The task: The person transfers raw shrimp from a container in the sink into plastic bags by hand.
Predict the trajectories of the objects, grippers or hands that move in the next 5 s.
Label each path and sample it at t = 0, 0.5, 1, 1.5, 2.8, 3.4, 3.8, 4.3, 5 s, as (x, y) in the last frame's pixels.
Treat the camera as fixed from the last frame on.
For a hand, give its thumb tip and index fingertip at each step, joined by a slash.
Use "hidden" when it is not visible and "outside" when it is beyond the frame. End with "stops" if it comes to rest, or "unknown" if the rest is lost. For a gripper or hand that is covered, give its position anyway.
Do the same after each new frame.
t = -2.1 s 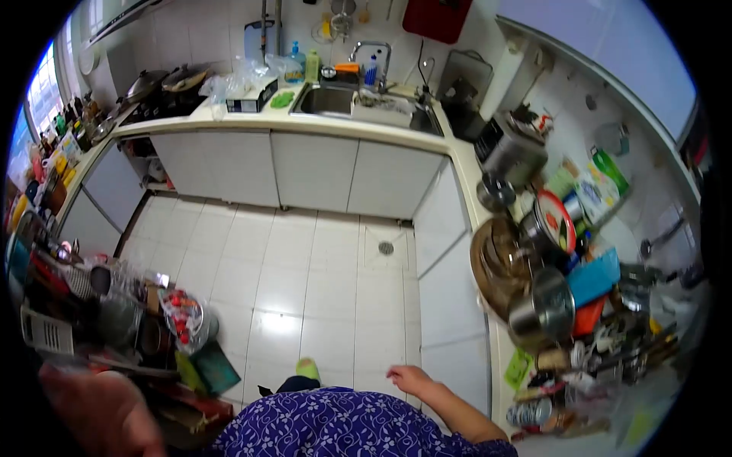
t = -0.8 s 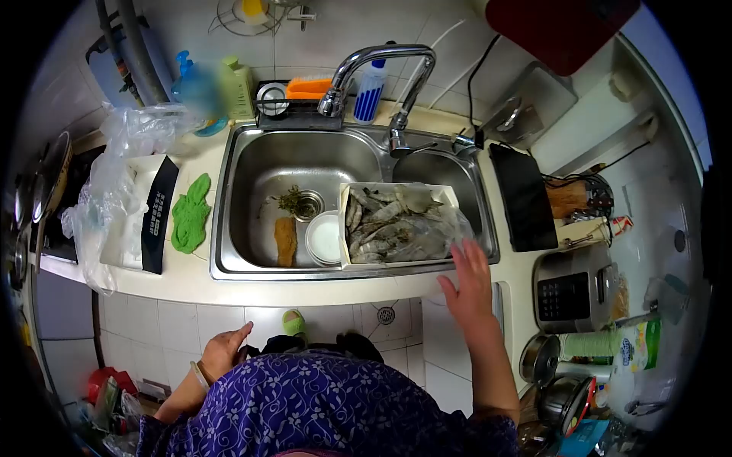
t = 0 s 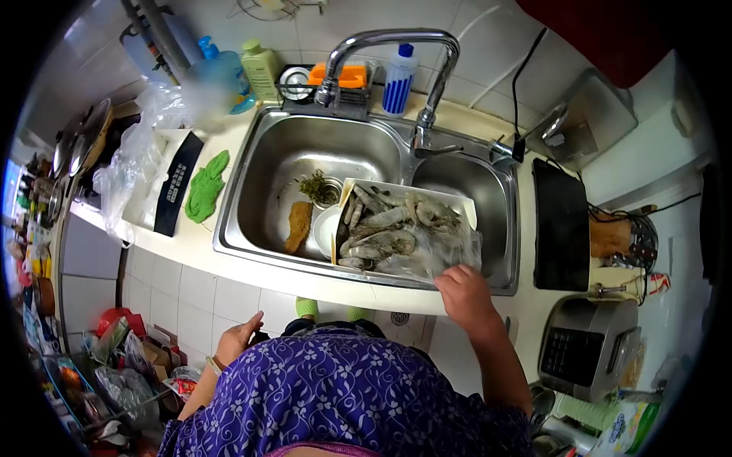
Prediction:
clear plastic food bag: (183, 101) (183, 101) (183, 101) (183, 101) (183, 101) (183, 101) (183, 101) (183, 101) (167, 90)
large clear plastic bag with handles: (128, 177) (128, 177) (128, 177) (103, 164) (61, 214) (133, 172) (111, 174) stops
navy and white cardboard box lid: (164, 183) (164, 183) (164, 183) (164, 183) (164, 183) (164, 183) (164, 183) (163, 170) (155, 203)
small crumpled plastic sheet: hidden hidden hidden (150, 189) (150, 189) (150, 189) (150, 189) (140, 181) (134, 203)
left hand: (261, 341)/(260, 313) (249, 349)/(246, 321) (132, 200)/(120, 179) (69, 160)/(73, 164) (21, 230)/(30, 213) (98, 208)/(90, 206) (127, 202)/(123, 179) (129, 194)/(132, 182) (118, 199)/(122, 185)
right hand: (442, 287)/(439, 284) (434, 290)/(432, 281) (391, 306)/(384, 298) (331, 311)/(325, 304) (352, 291)/(342, 287) (264, 269)/(260, 258) (166, 214)/(161, 207) (157, 213)/(144, 202) (171, 51)/(179, 52)

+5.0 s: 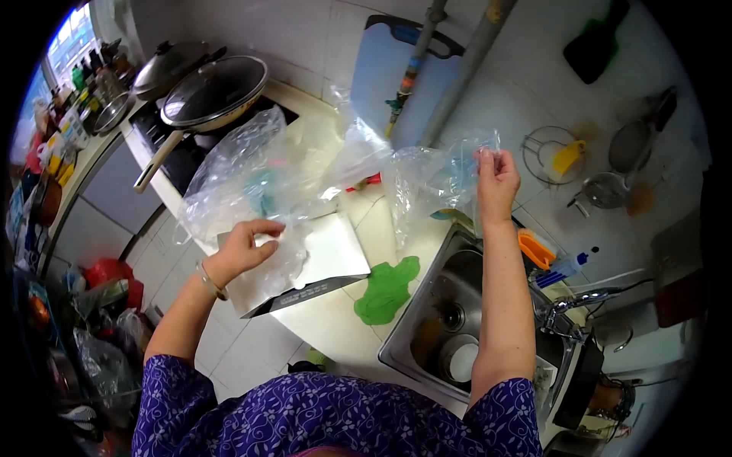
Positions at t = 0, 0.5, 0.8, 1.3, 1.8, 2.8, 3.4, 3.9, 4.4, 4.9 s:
clear plastic food bag: (440, 183) (427, 277) (427, 324) (441, 379) (430, 396) (461, 378) (468, 366) (458, 379) (470, 382) (480, 371)
raw grey shrimp: hidden hidden hidden (551, 383) (537, 372) (541, 387) (485, 378) (480, 386) (490, 388) hidden
raw grey shrimp: hidden hidden hidden hidden hidden hidden hidden (534, 376) (555, 378) (493, 377)
left hand: (271, 248)/(281, 229) (399, 280)/(396, 270) (404, 342)/(414, 320) (441, 346)/(444, 348) (428, 386)/(433, 375) (469, 351)/(465, 355) (475, 339)/(477, 354) (472, 360)/(469, 354) (485, 364)/(482, 358) (494, 358)/(493, 348)
right hand: (481, 151)/(483, 158) (403, 315)/(407, 299) (434, 345)/(454, 313) (452, 418)/(453, 407) (537, 367)/(546, 365) (557, 387)/(555, 385) (509, 379)/(512, 371) (536, 387)/(538, 372) (552, 389)/(553, 381) (494, 384)/(506, 369)

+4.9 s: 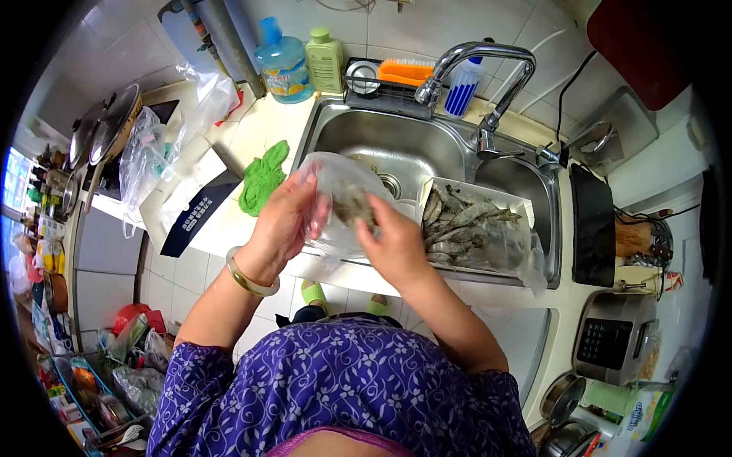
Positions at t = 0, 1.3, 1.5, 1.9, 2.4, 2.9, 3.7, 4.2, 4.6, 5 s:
clear plastic food bag: (341, 206) (308, 235) (312, 236) (315, 230) (303, 244) (315, 244) (310, 247) (315, 250) (315, 250) (304, 240)
raw grey shrimp: hidden (468, 212) (487, 208) (350, 200) hidden hidden hidden hidden hidden hidden
raw grey shrimp: hidden hidden hidden hidden hidden hidden hidden (458, 205) (474, 215) hidden
left hand: (311, 172)/(327, 167) (257, 201)/(286, 200) (266, 202)/(292, 200) (273, 196)/(295, 188) (239, 201)/(270, 197) (257, 205)/(283, 197) (264, 203)/(291, 195) (255, 210)/(284, 204) (261, 208)/(288, 202) (267, 206)/(291, 198)
right hand: (367, 217)/(375, 192) (488, 222)/(478, 203) (495, 219)/(492, 200) (335, 217)/(331, 201) (421, 212)/(422, 199) (476, 211)/(482, 205) (336, 240)/(350, 236) (464, 209)/(480, 203) (487, 205)/(485, 202) (318, 248)/(320, 246)

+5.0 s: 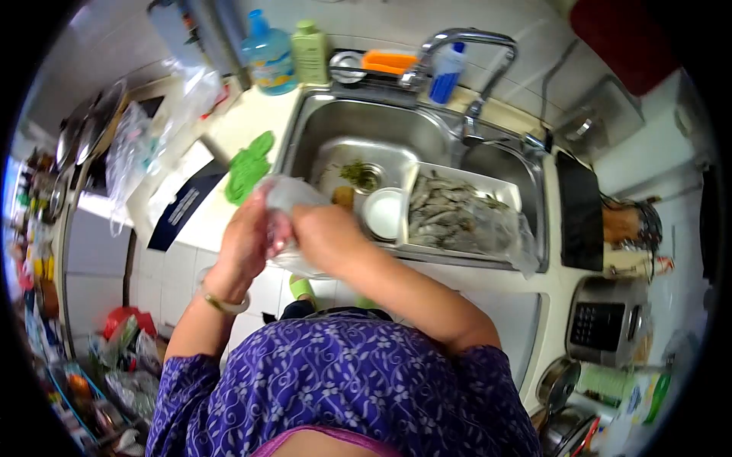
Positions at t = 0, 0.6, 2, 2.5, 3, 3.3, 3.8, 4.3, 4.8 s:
clear plastic food bag: (292, 223) (298, 235) (287, 237) (295, 233) (303, 228) (290, 229) (295, 229) (300, 227) (297, 222)
raw grey shrimp: hidden hidden (434, 190) (436, 194) (323, 247) hidden hidden hidden hidden
raw grey shrimp: hidden hidden hidden hidden hidden hidden (425, 188) (422, 188) (346, 233)
left hand: (254, 188)/(278, 182) (230, 201)/(257, 194) (216, 207)/(246, 202) (229, 196)/(258, 190) (252, 182)/(279, 181) (243, 191)/(268, 185) (238, 194)/(266, 189) (249, 184)/(275, 183) (254, 176)/(280, 177)
right hand: (305, 231)/(307, 230) (502, 209)/(494, 199) (441, 194)/(441, 180) (449, 193)/(449, 196) (351, 225)/(351, 226) (325, 225)/(325, 217) (432, 193)/(438, 186) (423, 195)/(438, 191) (367, 237)/(361, 227)

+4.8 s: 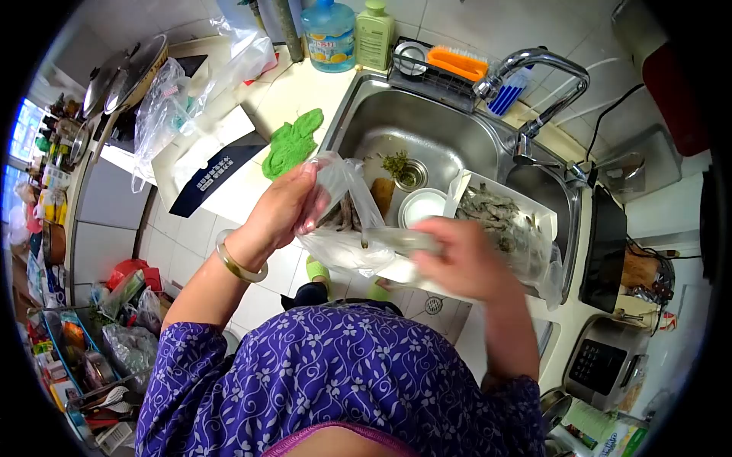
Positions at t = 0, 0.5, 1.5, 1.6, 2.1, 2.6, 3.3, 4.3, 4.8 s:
clear plastic food bag: (347, 217) (336, 220) (346, 224) (351, 222) (344, 209) (348, 221) (349, 213) (320, 176) (250, 143)
raw grey shrimp: hidden hidden (514, 209) (503, 215) (339, 208) hidden hidden hidden hidden
raw grey shrimp: hidden hidden hidden hidden hidden (484, 228) (375, 231) hidden hidden
left hand: (308, 160)/(334, 164) (276, 156)/(308, 159) (297, 164)/(324, 165) (303, 162)/(331, 163) (299, 155)/(327, 157) (286, 164)/(315, 165) (298, 150)/(328, 155) (234, 179)/(241, 169) (176, 102)/(183, 107)
right hand: (422, 249)/(416, 237) (451, 210)/(446, 197) (520, 221)/(526, 228) (511, 228)/(513, 240) (349, 220)/(361, 223) (507, 228)/(504, 220) (405, 247)/(411, 242) (377, 132)/(362, 128) (334, 103)/(326, 106)

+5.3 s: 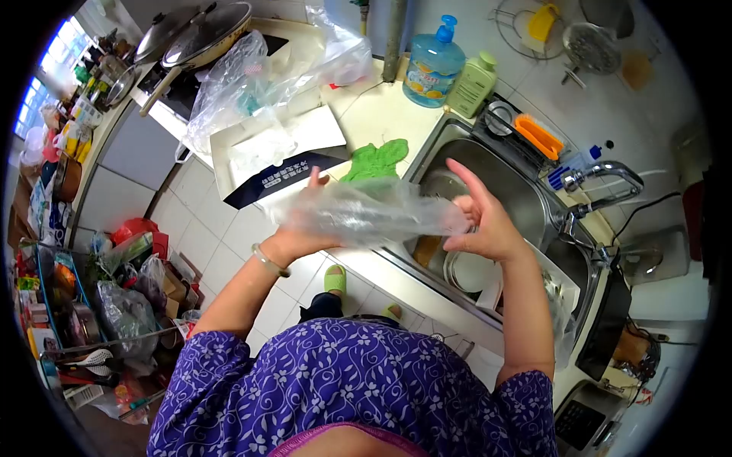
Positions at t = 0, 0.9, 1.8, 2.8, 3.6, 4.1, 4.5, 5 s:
clear plastic food bag: (372, 213) (353, 187) (368, 188) (343, 228) (339, 200) (338, 232) (331, 217) (349, 219)
left hand: (343, 244)/(324, 178) (319, 199)/(321, 185) (341, 210)/(341, 191) (326, 259)/(334, 248) (320, 196)/(315, 201) (313, 248)/(318, 231) (303, 211)/(293, 205) (319, 209)/(316, 207)
right hand: (445, 241)/(445, 171) (377, 168)/(371, 170) (376, 221)/(375, 194) (367, 257)/(361, 237) (370, 195)/(378, 200) (377, 243)/(373, 230) (373, 202)/(388, 191) (398, 211)/(394, 195)

